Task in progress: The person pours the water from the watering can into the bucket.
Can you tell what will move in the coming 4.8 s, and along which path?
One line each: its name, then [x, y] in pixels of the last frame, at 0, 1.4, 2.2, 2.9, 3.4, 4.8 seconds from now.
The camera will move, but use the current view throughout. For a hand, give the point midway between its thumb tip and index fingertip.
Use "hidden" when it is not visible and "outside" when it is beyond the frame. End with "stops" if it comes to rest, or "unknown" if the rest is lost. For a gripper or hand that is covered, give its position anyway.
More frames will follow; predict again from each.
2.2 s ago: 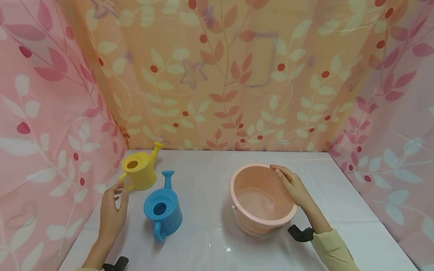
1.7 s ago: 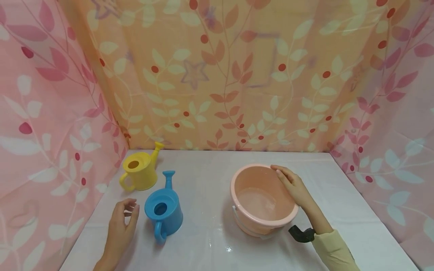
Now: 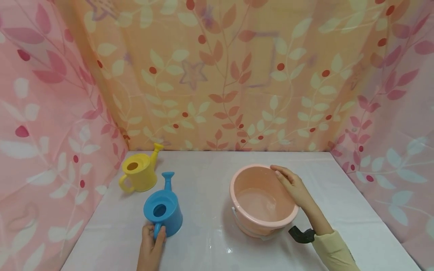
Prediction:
blue watering can: [163, 213] [160, 210] [162, 209] [163, 197] [173, 192] [205, 195]
left hand: [159, 229] [146, 222] [146, 218] [146, 208] [154, 201] [185, 195]

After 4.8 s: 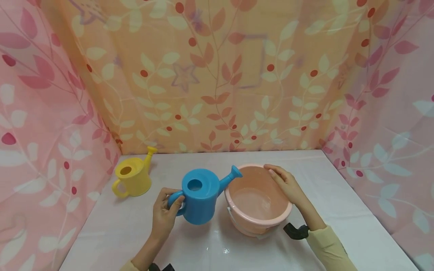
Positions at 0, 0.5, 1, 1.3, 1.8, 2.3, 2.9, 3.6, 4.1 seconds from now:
blue watering can: [200, 196] [201, 193] [202, 191] [201, 190] stops
left hand: [180, 197] [181, 192] [182, 189] [183, 188] [183, 186] [185, 184] stops

